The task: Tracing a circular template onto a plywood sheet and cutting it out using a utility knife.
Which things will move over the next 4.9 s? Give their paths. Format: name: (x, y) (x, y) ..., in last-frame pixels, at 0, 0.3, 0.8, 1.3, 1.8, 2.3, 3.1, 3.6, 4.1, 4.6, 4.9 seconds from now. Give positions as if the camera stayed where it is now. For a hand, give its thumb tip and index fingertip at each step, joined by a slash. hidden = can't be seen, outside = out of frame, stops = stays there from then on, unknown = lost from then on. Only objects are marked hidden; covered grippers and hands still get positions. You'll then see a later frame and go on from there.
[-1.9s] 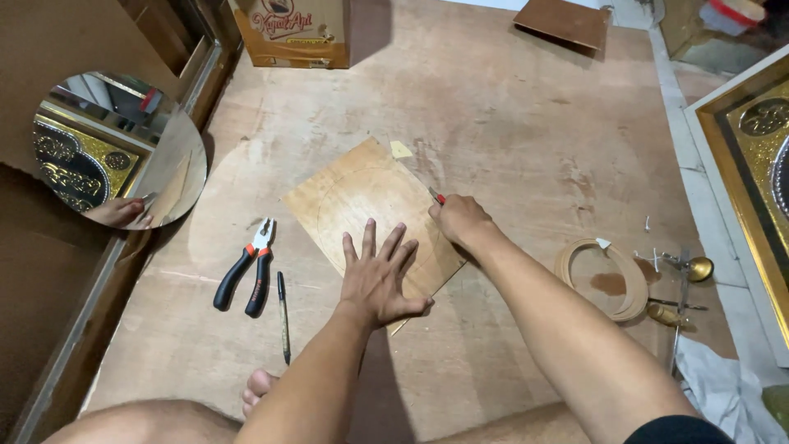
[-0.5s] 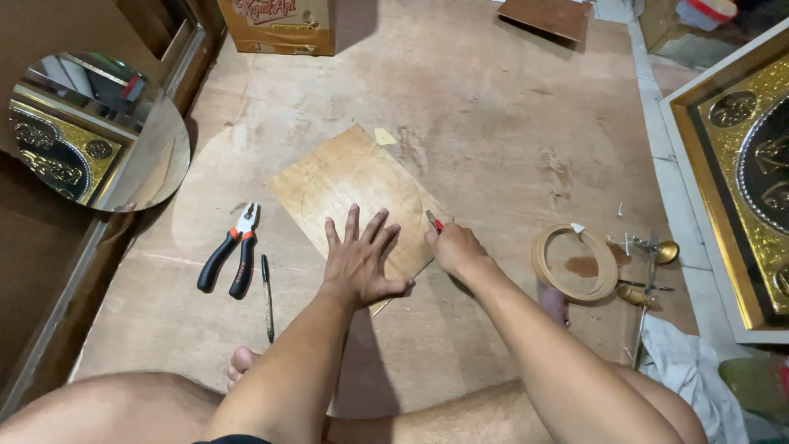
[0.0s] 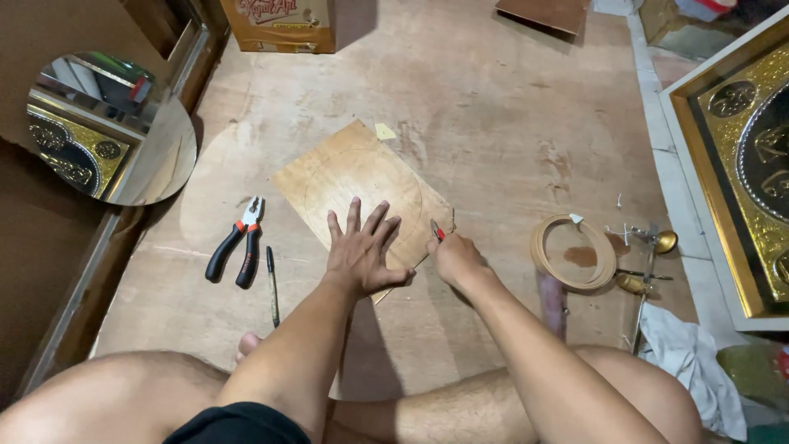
plywood sheet with traced circle: (362, 205) (362, 205) (358, 207) (366, 195) (377, 185) (357, 180) (369, 192) (357, 202) stops
red utility knife: (444, 241) (448, 262) (458, 283) (473, 291) (473, 291) (473, 291) (488, 301) (458, 231) (429, 178) stops
jagged plywood offcut with long splinter: hidden hidden hidden hidden hidden (545, 165) (492, 156) stops
left hand: (410, 275)/(395, 219) (409, 276)/(396, 221) (408, 272)/(393, 218) (342, 208)/(309, 213) (337, 180)/(332, 194) (303, 165)/(307, 174) (402, 227)/(402, 254) (399, 258)/(388, 228) (400, 254)/(392, 221) stops
right hand: (432, 239)/(444, 254) (436, 263)/(445, 278) (447, 283)/(457, 294) (438, 190)/(452, 195) (469, 160)/(468, 176) (558, 171)/(549, 179) (472, 286)/(486, 275) (473, 194)/(449, 201) (415, 176)/(424, 189) stops

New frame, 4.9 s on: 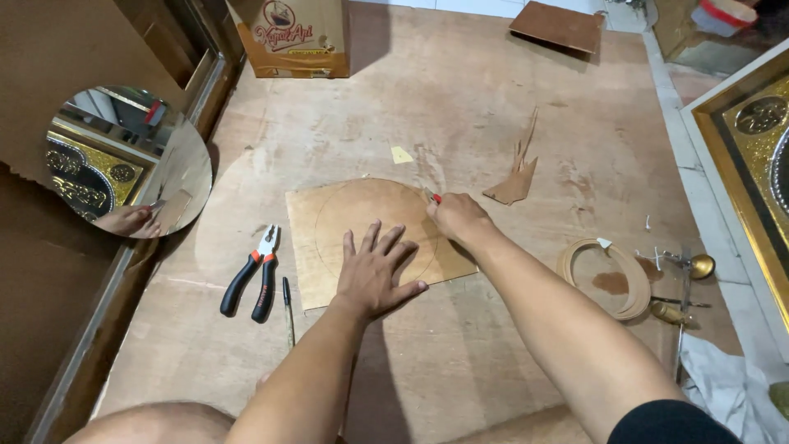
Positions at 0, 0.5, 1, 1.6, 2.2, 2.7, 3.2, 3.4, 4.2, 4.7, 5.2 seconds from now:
plywood sheet with traced circle: (376, 239) (377, 239) (380, 241) (383, 242) (384, 244) (388, 235) (413, 210) (397, 206) (358, 193) (361, 214) (370, 221)
red utility knife: (445, 206) (452, 223) (462, 246) (472, 296) (490, 329) (507, 326) (507, 326) (507, 326) (507, 326) (510, 301) (465, 239)
brown plywood strip offcut: hidden hidden hidden hidden hidden hidden hidden (482, 190) (534, 140) stops
left hand: (425, 286)/(414, 248) (425, 285)/(410, 250) (425, 288)/(412, 253) (427, 288)/(413, 253) (422, 277)/(403, 257) (344, 235)/(309, 239) (362, 218)/(332, 235) (347, 217)/(325, 229) (325, 221)/(304, 229) (358, 253)/(301, 260) (420, 262)/(409, 229)
right hand: (431, 205)/(444, 215) (435, 218)/(450, 229) (447, 241)/(458, 254) (458, 295)/(467, 306) (480, 326)/(489, 330) (461, 230)/(474, 245) (489, 186)/(461, 201) (482, 204)/(481, 185) (522, 171)/(537, 184) (495, 293)/(502, 304) (456, 218)/(451, 227)

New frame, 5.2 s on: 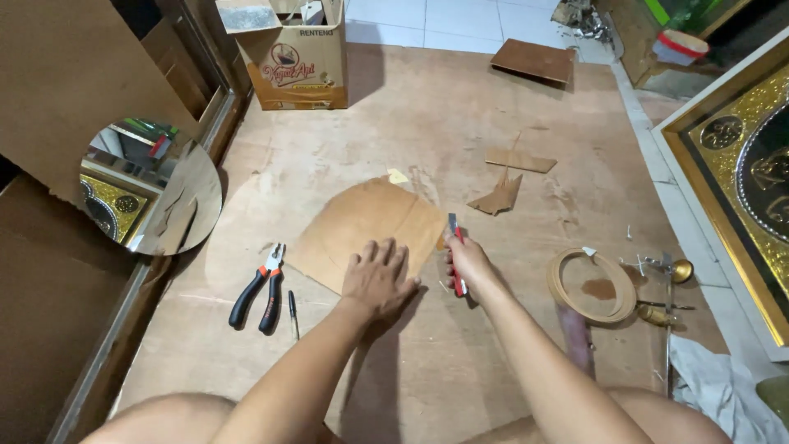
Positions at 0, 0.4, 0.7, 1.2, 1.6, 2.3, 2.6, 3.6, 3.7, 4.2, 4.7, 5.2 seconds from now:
plywood sheet with traced circle: (367, 242) (383, 257) (363, 257) (368, 262) (369, 260) (371, 238) (378, 232) (362, 235) (364, 235) (362, 238) stops
red utility knife: (457, 257) (465, 280) (437, 293) (454, 262) (440, 238) (466, 259) (456, 247) (414, 198) (411, 199) (407, 194) (415, 203) (430, 236)
left hand: (415, 278)/(404, 249) (416, 292)/(395, 261) (413, 301)/(382, 258) (414, 319)/(399, 270) (413, 309)/(410, 264) (389, 264)/(390, 218) (403, 229)/(374, 208) (399, 291)/(390, 235) (399, 292)/(390, 234) (396, 285)/(386, 238) stops
right hand: (448, 237)/(444, 246) (458, 260)/(458, 263) (428, 274)/(430, 276) (443, 254)/(442, 261) (432, 235)/(437, 245) (462, 238)/(456, 249) (449, 228)/(446, 238) (404, 194)/(412, 203) (401, 194)/(409, 203) (393, 194)/(410, 201) (402, 204)/(419, 213) (415, 235)/(430, 246)

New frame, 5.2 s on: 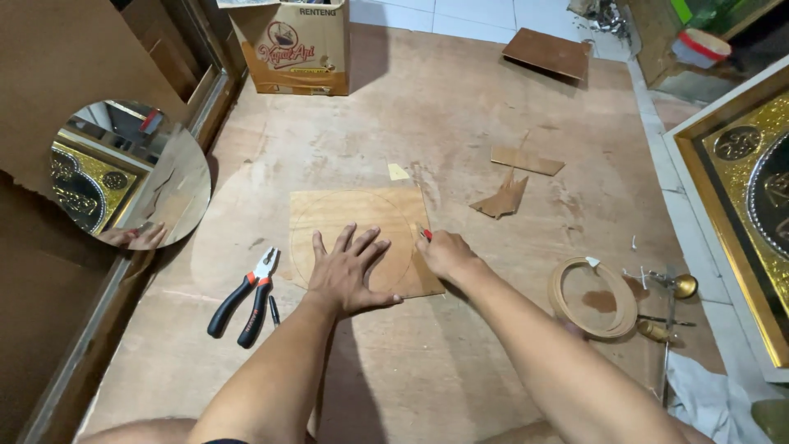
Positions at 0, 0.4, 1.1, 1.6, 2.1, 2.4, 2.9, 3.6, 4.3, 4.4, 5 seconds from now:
plywood sheet with traced circle: (361, 245) (354, 251) (369, 256) (365, 255) (397, 242) (399, 235) (401, 233) (378, 261) (364, 267) stops
red utility knife: (434, 243) (432, 244) (448, 327) (489, 361) (485, 356) (485, 356) (485, 356) (484, 349) (470, 300) (461, 283) (433, 249)
pale hourglass-shaped plywood offcut: hidden hidden hidden hidden hidden (472, 245) (522, 224) (532, 174) stops
left hand: (399, 298)/(387, 245) (411, 294)/(389, 248) (418, 303)/(395, 253) (366, 257)/(319, 240) (349, 231)/(313, 245) (381, 232)/(348, 241) (373, 230)/(336, 233) (349, 226)/(312, 218) (409, 335)/(378, 281) (414, 337)/(380, 286) (413, 329)/(406, 274)
right hand: (419, 240)/(433, 251) (415, 244)/(430, 250) (436, 325)/(445, 332) (460, 299)/(471, 284) (473, 241)/(477, 257) (483, 231)/(454, 243) (515, 246)/(513, 241) (466, 353)/(487, 335) (461, 273)/(456, 283) (450, 262)/(447, 272) (423, 244)/(428, 251)

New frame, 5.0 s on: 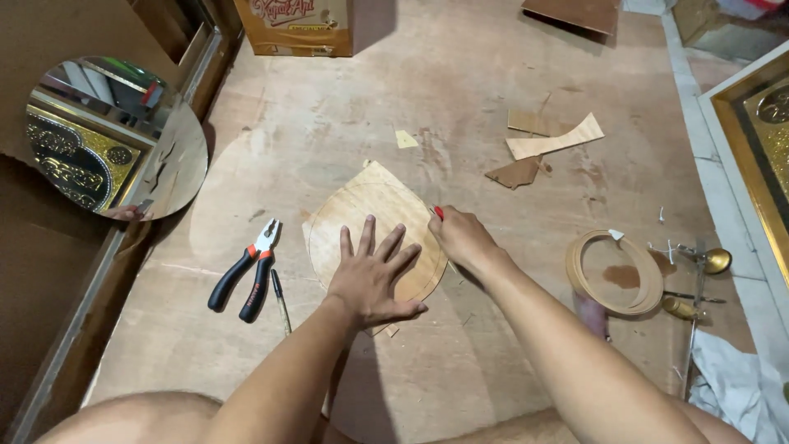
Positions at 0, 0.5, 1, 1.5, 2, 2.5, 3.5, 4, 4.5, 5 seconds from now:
red utility knife: (446, 224) (448, 223) (455, 233) (456, 240) (443, 225) (443, 227) (446, 241) (445, 249) (447, 250) (448, 261)
left hand: (423, 308)/(415, 249) (420, 304)/(413, 249) (418, 303)/(411, 249) (418, 303)/(410, 249) (424, 290)/(404, 239) (423, 288)/(401, 238) (422, 287)/(400, 239) (422, 296)/(400, 240) (421, 298)/(405, 244) (423, 296)/(405, 244)
right hand: (434, 218)/(439, 225) (433, 223)/(442, 232) (438, 235)/(452, 243) (442, 240)/(452, 251) (425, 221)/(439, 228) (426, 229)/(442, 239) (432, 239)/(445, 249) (430, 246)/(441, 253) (426, 247)/(439, 255) (433, 257)/(445, 266)

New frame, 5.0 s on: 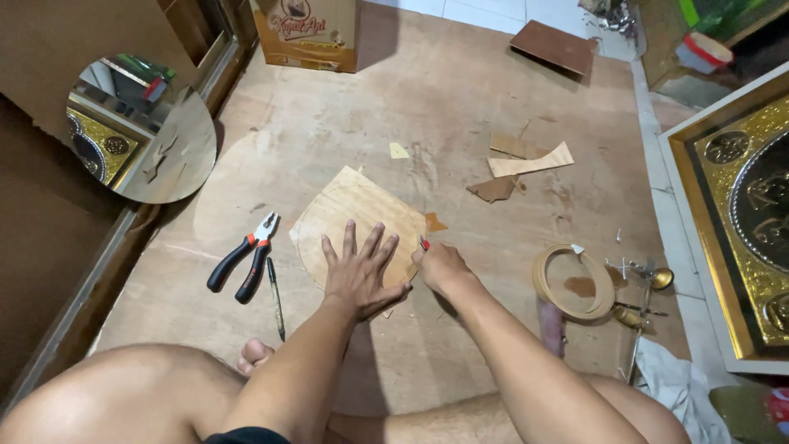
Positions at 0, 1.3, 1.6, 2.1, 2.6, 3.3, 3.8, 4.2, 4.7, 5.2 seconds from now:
red utility knife: (432, 254) (439, 241) (439, 247) (442, 235) (444, 238) (445, 251) (442, 230) (443, 237) (445, 246) (443, 250)
right hand: (418, 253)/(429, 263) (425, 238)/(435, 249) (423, 242)/(434, 253) (431, 230)/(442, 238) (428, 236)/(441, 247) (430, 247)/(441, 257) (428, 225)/(438, 234) (428, 235)/(440, 244) (434, 243)/(443, 254) (433, 245)/(442, 254)

